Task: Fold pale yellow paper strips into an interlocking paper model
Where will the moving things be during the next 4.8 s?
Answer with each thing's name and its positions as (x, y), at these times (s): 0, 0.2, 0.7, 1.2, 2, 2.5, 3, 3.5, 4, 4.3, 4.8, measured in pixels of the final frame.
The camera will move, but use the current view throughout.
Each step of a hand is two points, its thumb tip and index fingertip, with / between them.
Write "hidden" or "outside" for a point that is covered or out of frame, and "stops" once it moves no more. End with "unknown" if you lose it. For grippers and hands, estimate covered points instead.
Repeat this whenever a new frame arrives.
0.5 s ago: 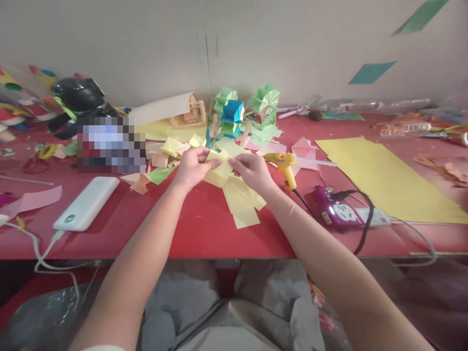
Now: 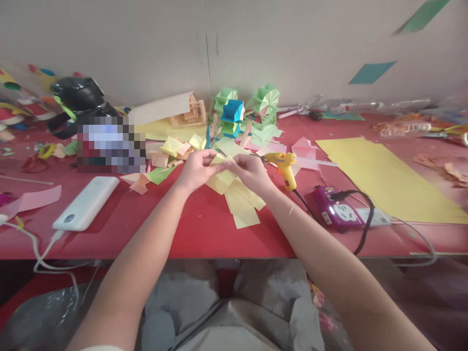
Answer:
left hand: (232, 166)/(226, 159) (232, 166)/(227, 159) (234, 171)/(226, 164) (229, 159)/(224, 166) (227, 163)/(221, 160) (223, 160)/(215, 158) (226, 163)/(220, 160) (232, 168)/(227, 164) (232, 166)/(225, 164) (233, 167)/(226, 164) (228, 158)/(218, 164)

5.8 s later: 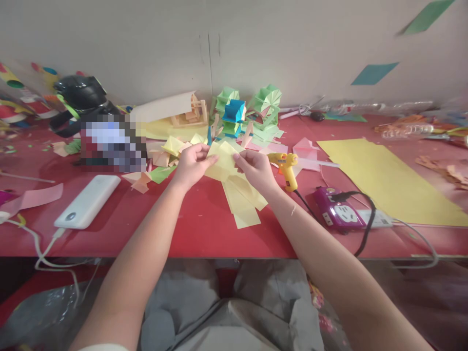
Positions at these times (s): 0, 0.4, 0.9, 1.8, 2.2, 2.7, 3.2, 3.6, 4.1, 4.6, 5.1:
left hand: (223, 157)/(216, 154) (217, 157)/(215, 140) (215, 151)/(218, 154) (224, 161)/(219, 157) (222, 159)/(216, 151) (220, 159)/(215, 153) (220, 163)/(219, 156) (219, 165)/(218, 151) (227, 165)/(226, 157) (228, 159)/(231, 154) (227, 165)/(230, 154)
right hand: (232, 153)/(237, 165) (229, 158)/(233, 146) (218, 179)/(214, 156) (234, 155)/(235, 154) (237, 157)/(239, 151) (234, 159)/(239, 161) (236, 163)/(237, 160) (233, 163)/(233, 166) (230, 163)/(224, 162) (230, 161)/(222, 163) (229, 164)/(224, 166)

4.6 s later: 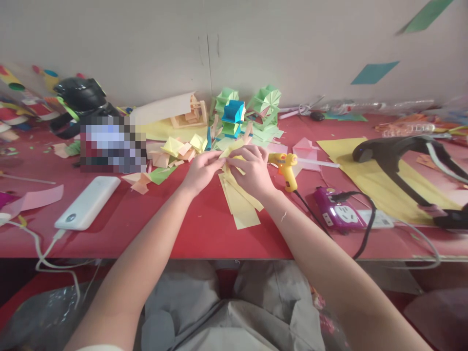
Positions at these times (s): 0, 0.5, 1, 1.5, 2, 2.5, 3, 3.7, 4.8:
left hand: (228, 160)/(230, 155) (226, 166)/(229, 155) (224, 162)/(229, 157) (214, 163)/(223, 155) (226, 166)/(228, 157) (221, 168)/(226, 159) (224, 164)/(228, 165) (228, 168)/(230, 164) (227, 168)/(232, 163)
right hand: (230, 162)/(221, 164) (228, 164)/(223, 166) (228, 164)/(225, 165) (225, 169)/(227, 166) (236, 166)/(230, 164) (230, 168)/(230, 168) (223, 170)/(227, 169) stops

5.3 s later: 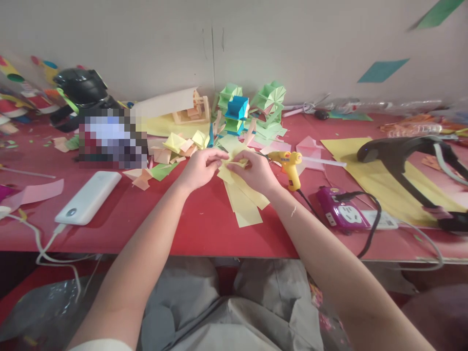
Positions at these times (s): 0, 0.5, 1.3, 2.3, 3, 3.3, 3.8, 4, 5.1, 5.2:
pale yellow paper square: (230, 163) (229, 162) (228, 164) (228, 172) (227, 169) (225, 158) (227, 148) (228, 149) (232, 151) (231, 153)
left hand: (222, 162)/(230, 158) (228, 164)/(231, 157) (228, 165)/(228, 158) (227, 170)/(225, 164) (228, 166)/(224, 160) (221, 156)/(217, 152) (218, 153)/(212, 147) (217, 153)/(211, 148) (225, 157)/(226, 158) (224, 156)/(227, 158)
right hand: (226, 166)/(234, 166) (230, 170)/(234, 169) (229, 169)/(240, 171) (223, 178)/(251, 175) (221, 178)/(245, 174) (227, 165)/(232, 147) (231, 154)/(235, 164) (232, 151)/(235, 162) (231, 153)/(246, 167) (229, 156)/(242, 165)

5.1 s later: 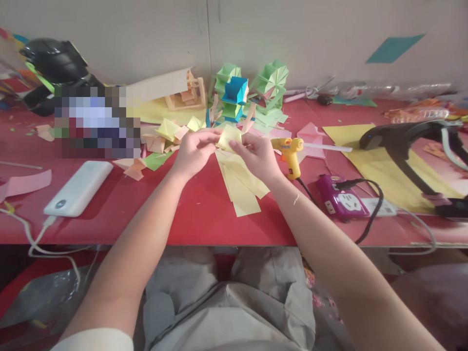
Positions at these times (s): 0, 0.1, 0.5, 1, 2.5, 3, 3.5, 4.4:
pale yellow paper square: (229, 137) (228, 139) (228, 140) (228, 145) (226, 140) (224, 133) (228, 135) (223, 146)
left hand: (222, 144)/(224, 146) (220, 143)/(224, 145) (227, 149)/(223, 135) (228, 145)/(226, 139) (220, 135)/(218, 133) (213, 130)/(209, 128) (216, 133)/(212, 128) (223, 146)/(223, 140)
right hand: (229, 139)/(244, 155) (226, 143)/(240, 153) (225, 148)/(234, 143) (232, 145)/(235, 146) (227, 147)/(218, 145) (226, 144)/(225, 146) (230, 137)/(233, 139) (224, 144)/(233, 132)

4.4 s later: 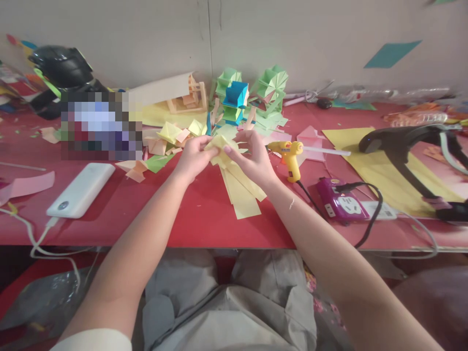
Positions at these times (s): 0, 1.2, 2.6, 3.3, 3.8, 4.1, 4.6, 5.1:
left hand: (223, 149)/(224, 143) (223, 139)/(223, 145) (219, 135)/(220, 136) (227, 141)/(224, 145) (231, 149)/(224, 152) (235, 148)/(226, 152) (237, 150)/(232, 145) (237, 148)/(232, 152)
right hand: (225, 148)/(233, 135) (230, 145)/(229, 151) (229, 147)/(231, 142) (229, 145)/(229, 145) (230, 147)/(235, 135) (232, 144)/(239, 148) stops

